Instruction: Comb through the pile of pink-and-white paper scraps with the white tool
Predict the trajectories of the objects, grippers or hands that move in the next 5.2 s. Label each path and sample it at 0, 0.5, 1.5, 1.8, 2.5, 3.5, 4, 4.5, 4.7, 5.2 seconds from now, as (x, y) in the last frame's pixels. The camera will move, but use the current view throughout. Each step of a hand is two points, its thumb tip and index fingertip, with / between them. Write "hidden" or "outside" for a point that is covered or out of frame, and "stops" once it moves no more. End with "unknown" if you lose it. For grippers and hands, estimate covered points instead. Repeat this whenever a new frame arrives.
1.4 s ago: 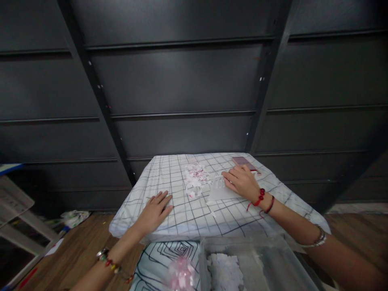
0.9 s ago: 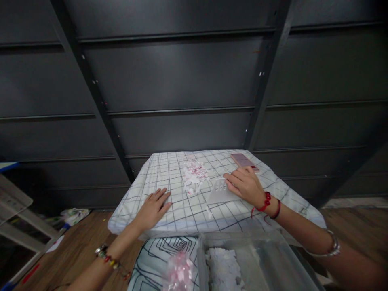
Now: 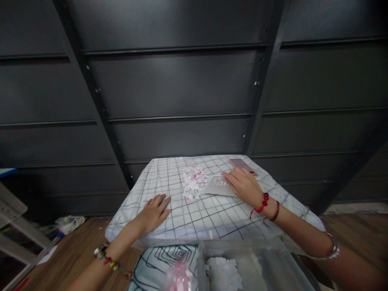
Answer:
white slotted plastic comb tool: (219, 187) (218, 199) (219, 208) (221, 204) (207, 218) (209, 186) (215, 187) (214, 189) (215, 197) (219, 200)
right hand: (224, 179)/(222, 178) (222, 191)/(219, 190) (226, 200)/(223, 198) (228, 197)/(225, 194) (215, 210)/(213, 210) (214, 180)/(211, 179) (219, 180)/(216, 180) (221, 183)/(217, 183) (222, 190)/(218, 189) (223, 191)/(220, 190)

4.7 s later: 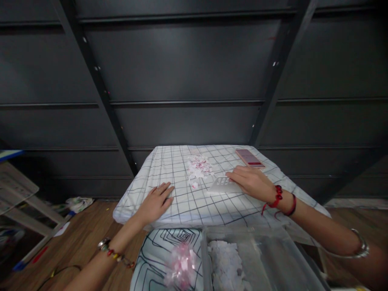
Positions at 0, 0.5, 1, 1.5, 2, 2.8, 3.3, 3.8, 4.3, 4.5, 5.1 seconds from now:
white slotted plastic comb tool: (223, 185) (228, 188) (222, 193) (222, 192) (218, 191) (223, 184) (225, 197) (229, 194) (228, 195) (227, 193) (226, 187)
right hand: (231, 178)/(227, 177) (233, 180)/(229, 178) (231, 186)/(227, 185) (229, 185)/(226, 184) (226, 185)/(223, 183) (231, 178)/(228, 176) (239, 193)/(233, 195) (240, 191)/(235, 190) (238, 186)/(231, 187) (236, 187)/(231, 187) (235, 181)/(231, 180)

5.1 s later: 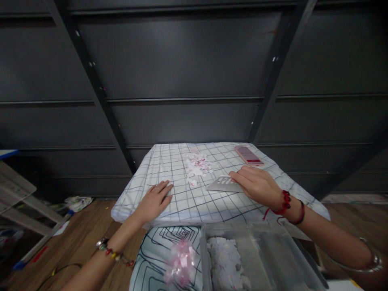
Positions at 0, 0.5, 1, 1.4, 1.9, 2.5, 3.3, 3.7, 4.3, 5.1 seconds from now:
white slotted plastic comb tool: (224, 184) (217, 206) (200, 212) (205, 196) hidden hidden (209, 190) (213, 192) (231, 189) (212, 175)
left hand: (171, 196)/(172, 186) (171, 196)/(172, 186) (171, 197)/(172, 187) (171, 197)/(172, 187) (171, 197)/(172, 187) (171, 198)/(172, 187) (170, 197)/(172, 187) (171, 197)/(172, 187) (182, 183)/(179, 172) (180, 179)/(180, 174)
right hand: (234, 178)/(230, 177) (230, 198)/(227, 201) (203, 199)/(205, 201) (210, 185)/(209, 185) (208, 228)/(203, 231) (199, 224)/(196, 228) (218, 183)/(215, 183) (220, 183)/(218, 186) (238, 179)/(234, 182) (220, 170)/(217, 172)

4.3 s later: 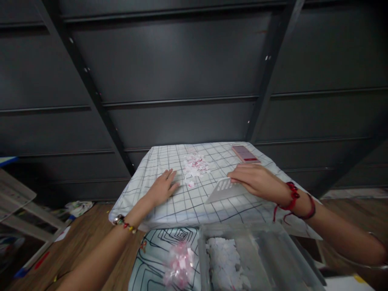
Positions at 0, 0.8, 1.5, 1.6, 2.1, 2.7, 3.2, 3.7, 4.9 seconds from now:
white slotted plastic comb tool: (225, 190) (207, 176) (208, 180) (209, 181) (210, 185) (206, 178) (206, 175) (206, 180) (209, 187)
right hand: (231, 179)/(228, 182) (215, 170)/(212, 173) (214, 173)/(211, 175) (215, 172)/(212, 175) (216, 176)/(215, 180) (214, 172)/(212, 175) (212, 170)/(211, 173) (213, 175)/(211, 178) (218, 182)/(214, 184)

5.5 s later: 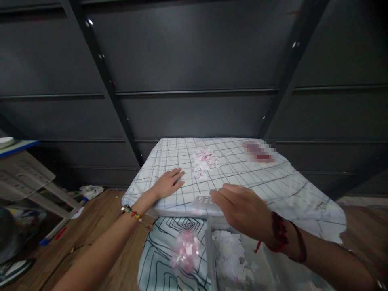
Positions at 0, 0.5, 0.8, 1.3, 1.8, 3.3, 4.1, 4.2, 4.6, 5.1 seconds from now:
white slotted plastic comb tool: (205, 205) (219, 168) (214, 168) (223, 173) (222, 171) (214, 182) (219, 190) (217, 194) (220, 189) (222, 169)
right hand: (217, 199)/(216, 206) (228, 163)/(225, 164) (221, 165)/(219, 165) (231, 169)/(228, 170) (230, 166)/(227, 168) (223, 176)/(222, 179) (232, 187)/(229, 194) (231, 192)/(228, 199) (234, 183)/(230, 186) (231, 166)/(228, 167)

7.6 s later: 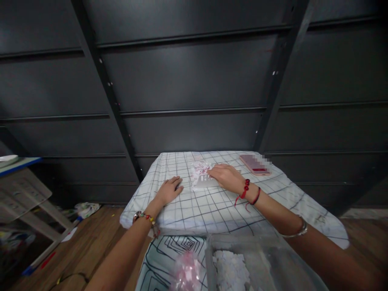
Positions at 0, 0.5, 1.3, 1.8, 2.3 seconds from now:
white slotted plastic comb tool: (206, 181) (207, 186) (211, 198) (212, 195) (213, 202)
left hand: (182, 187)/(182, 180) (181, 187)/(182, 181) (181, 187)/(182, 181) (181, 187)/(182, 181) (180, 203)/(181, 191)
right hand: (214, 175)/(208, 176) (217, 178)/(212, 180) (220, 189)/(215, 191) (219, 189)/(215, 190) (220, 196)/(217, 197)

